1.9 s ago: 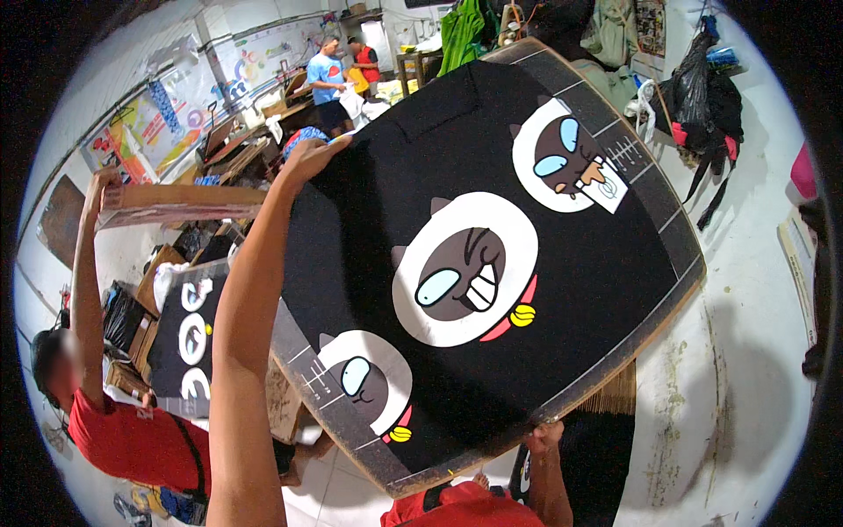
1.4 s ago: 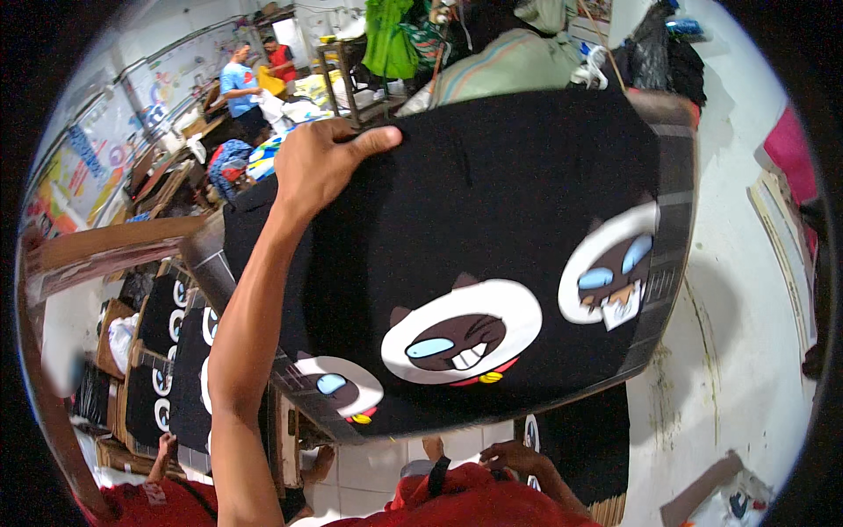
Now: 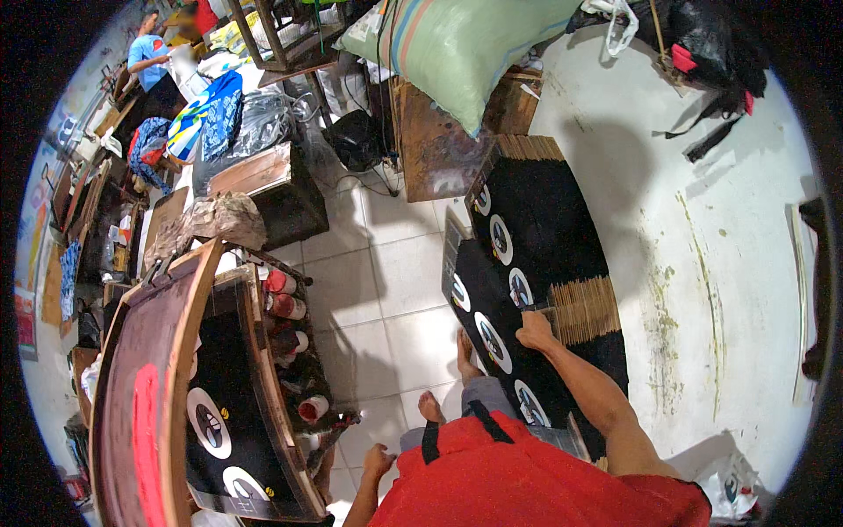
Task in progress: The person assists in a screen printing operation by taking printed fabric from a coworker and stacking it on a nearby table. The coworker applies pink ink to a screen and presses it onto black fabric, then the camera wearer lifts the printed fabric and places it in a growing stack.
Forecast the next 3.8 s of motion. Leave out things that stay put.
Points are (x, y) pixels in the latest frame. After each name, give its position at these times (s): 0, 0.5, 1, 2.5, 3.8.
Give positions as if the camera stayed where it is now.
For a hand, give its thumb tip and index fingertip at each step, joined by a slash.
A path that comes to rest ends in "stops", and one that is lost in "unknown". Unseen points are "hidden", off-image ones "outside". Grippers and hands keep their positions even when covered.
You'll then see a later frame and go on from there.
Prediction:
board with black cat-print fabric: (497, 339) (506, 281) (501, 242) stops
left hand: (396, 456)/(384, 449) (408, 393)/(399, 395) (406, 418)/(402, 422) (400, 386)/(402, 393) (374, 432)/(373, 434)
right hand: (523, 329)/(527, 324) (532, 286)/(535, 282) (518, 237)/(523, 234) (537, 287)/(545, 279) (546, 306)/(551, 301)

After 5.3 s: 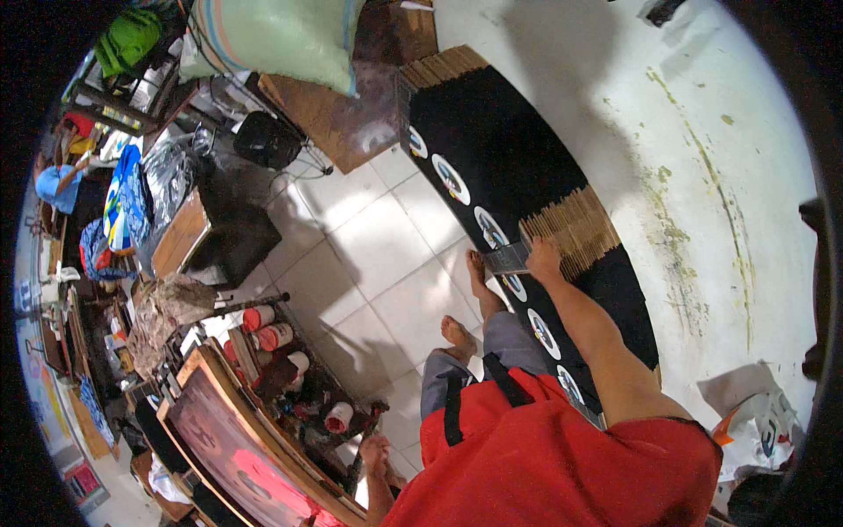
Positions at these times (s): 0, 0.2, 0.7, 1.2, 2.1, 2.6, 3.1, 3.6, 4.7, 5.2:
left hand: (379, 438)/(381, 437) (407, 433)/(411, 434) (406, 407)/(409, 407) (467, 436)/(471, 438) (461, 437)/(462, 439) (445, 427)/(447, 425) (467, 443)/(468, 444) (470, 435)/(466, 439) (463, 429)/(466, 432) (469, 425)/(470, 423)
right hand: (533, 255)/(539, 242) (532, 302)/(538, 290) (540, 337)/(544, 337) (562, 352)/(568, 348) (530, 348)/(533, 349) (537, 342)/(540, 341) (531, 339)/(534, 336) (540, 339)/(539, 335) (535, 344)/(536, 341) (527, 320)/(528, 313)

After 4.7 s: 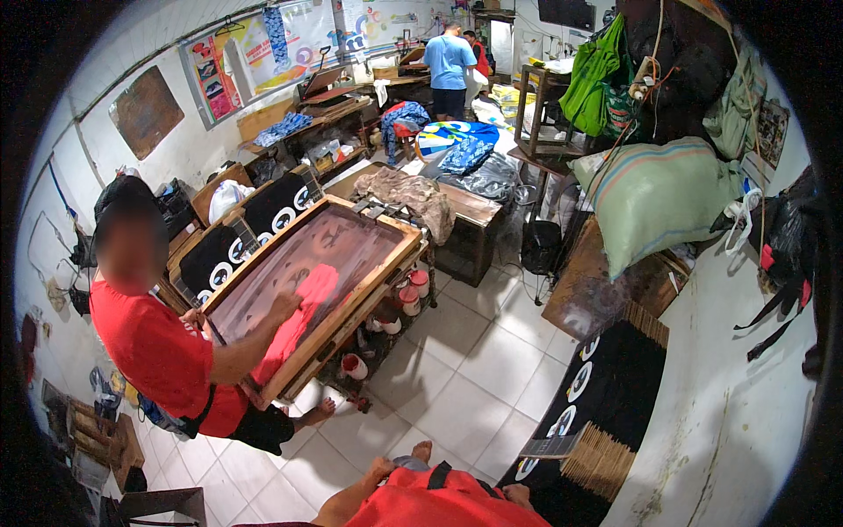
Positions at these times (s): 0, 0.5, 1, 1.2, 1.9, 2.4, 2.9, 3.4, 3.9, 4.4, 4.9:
board with black cat-print fabric: hidden hidden hidden (305, 331) (302, 282) (302, 272) (381, 349) (480, 342) (502, 397) (458, 442) (473, 469)
left hand: (397, 467)/(392, 471) (400, 472)/(400, 473) (394, 489)/(393, 492) (393, 489)/(390, 493) (271, 391)/(273, 396) (268, 393)/(269, 397) (270, 374)/(265, 370) (396, 202)/(384, 192) (509, 255)/(480, 243) (477, 480)/(484, 451) (419, 449)/(427, 436)
right hand: (500, 493)/(501, 494) (506, 488)/(510, 487) (496, 458)/(498, 460) (500, 461)/(501, 464) (385, 377)/(387, 376) (350, 307)/(350, 305) (452, 434)/(455, 420) (503, 495)/(515, 478) (441, 509)/(450, 498) (473, 504)/(505, 491) (464, 497)/(472, 495)

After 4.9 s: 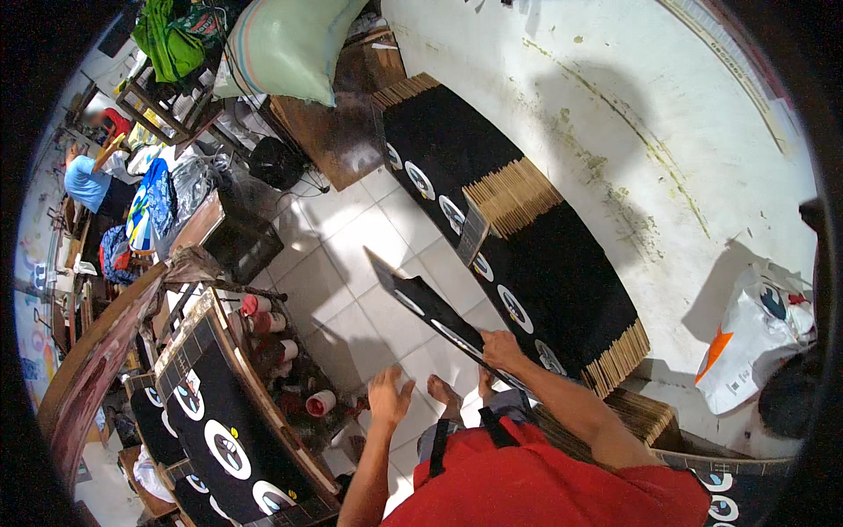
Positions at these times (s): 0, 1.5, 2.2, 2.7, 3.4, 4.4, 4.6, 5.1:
board with black cat-print fabric: (457, 332) (515, 303) (514, 307) (514, 311) (516, 309) (484, 279) stops
left hand: (412, 384)/(400, 371) (420, 463)/(417, 465) (414, 446)/(411, 448) (390, 459)/(390, 463) (392, 455)/(391, 457) (380, 434)/(386, 434) (377, 425)/(385, 427) (412, 405)/(414, 406)
right hand: (486, 350)/(487, 340) (539, 312)/(541, 308) (511, 355)/(518, 340) (532, 345)/(541, 327) (537, 341)/(547, 320) (512, 382)/(521, 365) (516, 372)/(522, 358) (508, 297)/(510, 290)

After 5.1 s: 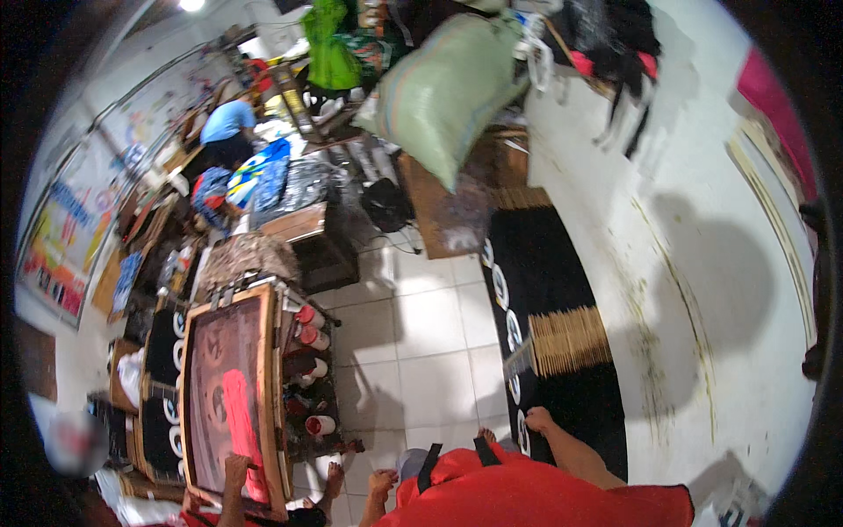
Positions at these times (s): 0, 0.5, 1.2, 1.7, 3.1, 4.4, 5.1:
left hand: (394, 471)/(396, 472) (406, 482)/(409, 481) (411, 484)/(408, 487) (414, 476)/(411, 481) (411, 472)/(412, 472) stops
right hand: (523, 424)/(528, 419) (507, 423)/(510, 417) (513, 422)/(513, 418) (512, 414)/(512, 413) (507, 405)/(506, 406) (512, 407)/(509, 405) (511, 399)/(505, 401)

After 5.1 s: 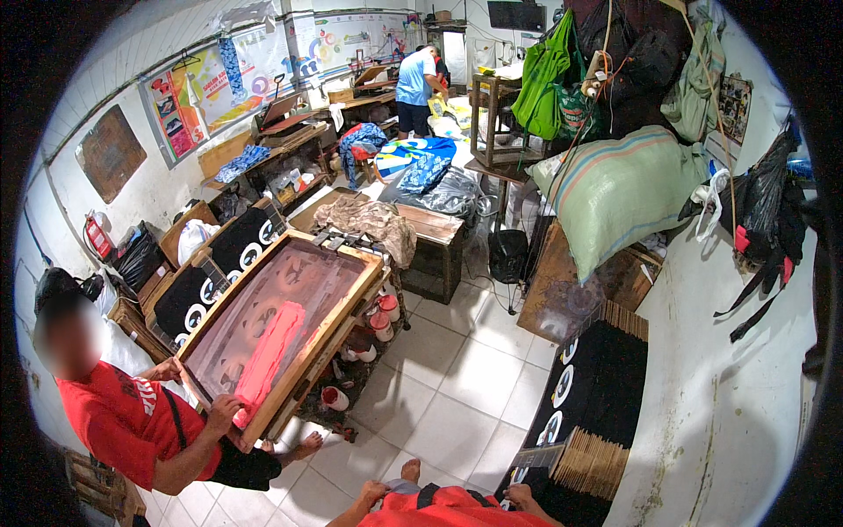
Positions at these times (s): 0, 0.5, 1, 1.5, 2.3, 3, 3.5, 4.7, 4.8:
board with black cat-print fabric: hidden (274, 331) (271, 323) (268, 311) (415, 366) (494, 330) (469, 403) (513, 436) (528, 426)
left hand: (385, 495)/(388, 491) (378, 481)/(376, 488) (262, 433)/(260, 435) (251, 428)/(253, 431) (292, 345)/(286, 339) (425, 153)/(407, 169) (484, 398)/(458, 345) (352, 461)/(347, 456) (358, 457)/(352, 455)
right hand: (510, 486)/(504, 485) (510, 488)/(507, 485) (409, 437)/(409, 432) (315, 342)/(315, 343) (491, 469)/(493, 456) (494, 497)/(505, 482) outside (530, 454)/(536, 451) (539, 447)/(545, 446)

